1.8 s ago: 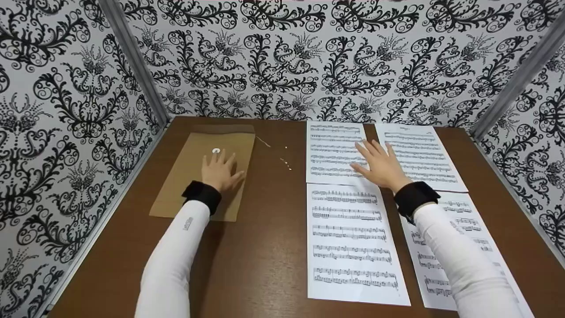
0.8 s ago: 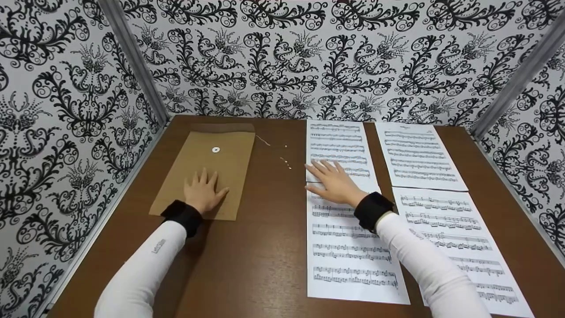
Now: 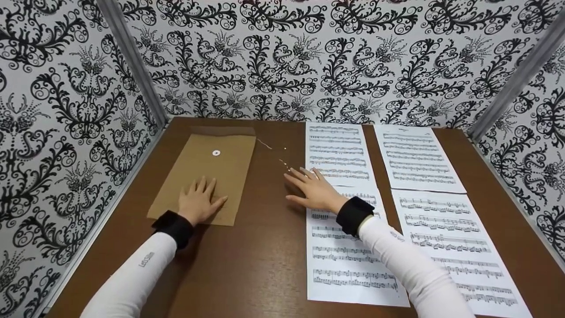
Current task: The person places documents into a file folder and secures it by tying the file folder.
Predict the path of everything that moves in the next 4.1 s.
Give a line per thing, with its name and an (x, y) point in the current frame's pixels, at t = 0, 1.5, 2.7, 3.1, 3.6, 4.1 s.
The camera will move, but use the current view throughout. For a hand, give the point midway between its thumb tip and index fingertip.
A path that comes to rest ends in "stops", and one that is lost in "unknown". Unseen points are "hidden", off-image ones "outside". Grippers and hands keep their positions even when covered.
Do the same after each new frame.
brown string-tie file envelope: (207, 175) (226, 192) (226, 191) (226, 186) stops
left hand: (222, 191) (225, 214) (227, 209) (227, 200) (230, 194) (233, 193)
right hand: (288, 188) (274, 194) (269, 206) (265, 214) (258, 224) (253, 232)

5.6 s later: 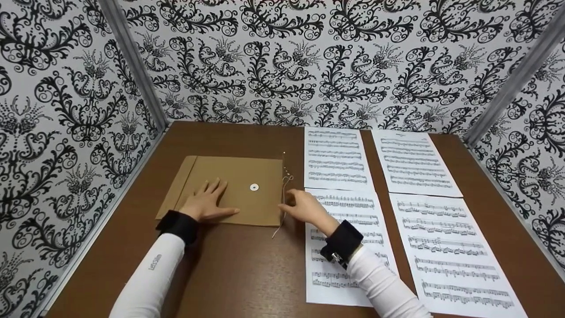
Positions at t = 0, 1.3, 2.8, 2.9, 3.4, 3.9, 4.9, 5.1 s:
brown string-tie file envelope: (227, 189) (228, 188) (237, 180) stops
right hand: (285, 202) (283, 209) (287, 187) (288, 186) (288, 187) (286, 188) stops

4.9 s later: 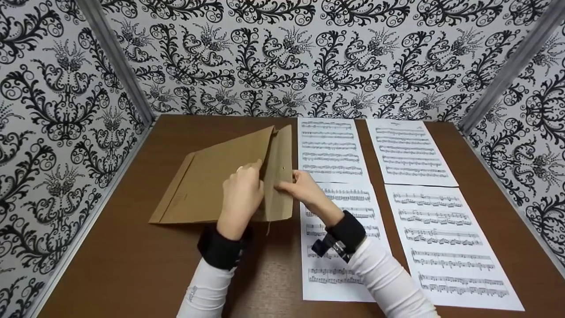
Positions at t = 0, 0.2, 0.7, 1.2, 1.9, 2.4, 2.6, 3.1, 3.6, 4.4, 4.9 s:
brown string-tie file envelope: (226, 178) (227, 178) (228, 178) (229, 177) (227, 177) (225, 183) (224, 183) (224, 185) (220, 185) (214, 183) (211, 183)
left hand: (261, 172) (262, 173) (259, 170) (253, 166) (256, 167) (261, 179) (262, 185) (266, 189) (263, 189) (259, 190) (258, 192)
right hand: (277, 186) (276, 184) (277, 185) (280, 187) (278, 189) (276, 190) (276, 191) (278, 194) (280, 192) (282, 197) (278, 196)

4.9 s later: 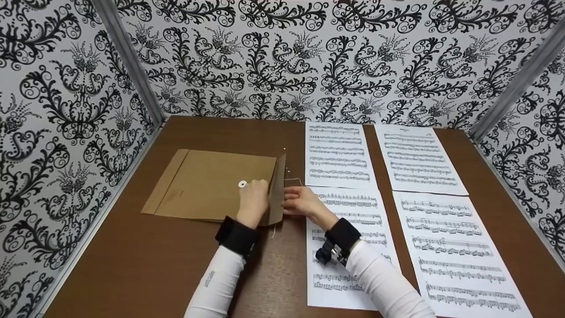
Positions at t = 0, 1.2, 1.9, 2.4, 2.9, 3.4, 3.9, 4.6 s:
left hand: (264, 195) (268, 196) (290, 197) (310, 220) (316, 251) (311, 258) stops
right hand: (284, 200) (289, 197) (319, 201) (346, 200) (375, 199) (383, 201) stops

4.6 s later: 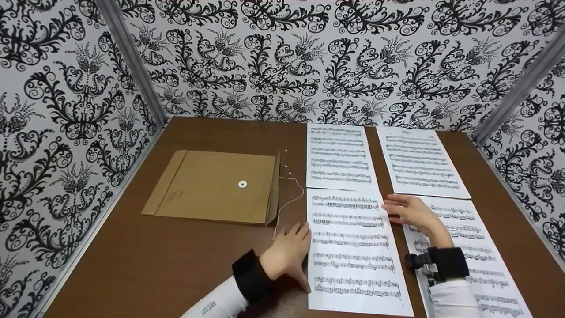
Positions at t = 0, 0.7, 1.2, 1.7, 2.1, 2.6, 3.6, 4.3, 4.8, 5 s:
sheet music page: (352, 245) (353, 245) (353, 243) (354, 241) (355, 238) (357, 232) (358, 220) (360, 214) (356, 208) (355, 206)
right hand: (387, 204) (385, 205) (380, 206) (383, 203) (384, 203) (387, 199) (396, 193) (399, 190) stops

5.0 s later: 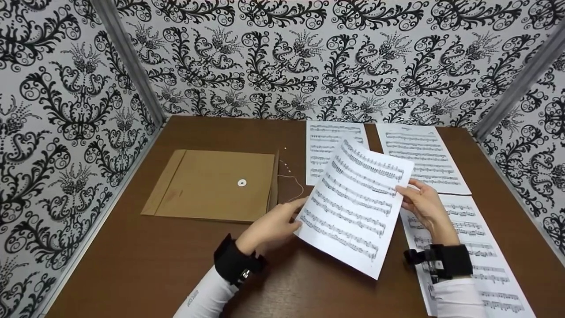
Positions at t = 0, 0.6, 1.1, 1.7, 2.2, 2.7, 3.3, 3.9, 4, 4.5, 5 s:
sheet music page: (355, 204) (347, 199) (340, 197) (332, 201) (326, 207) (326, 210) (333, 199) (337, 188) (337, 187) (332, 187) (329, 188)
left hand: (309, 212) (295, 197) (289, 195) (278, 199) (274, 201) (275, 202) (279, 185) (287, 186) (291, 187) (297, 188) (292, 186)
right hand: (398, 186) (394, 185) (390, 184) (391, 184) (381, 191) (378, 196) (385, 191) (390, 183) (390, 182) (385, 183) (380, 187)

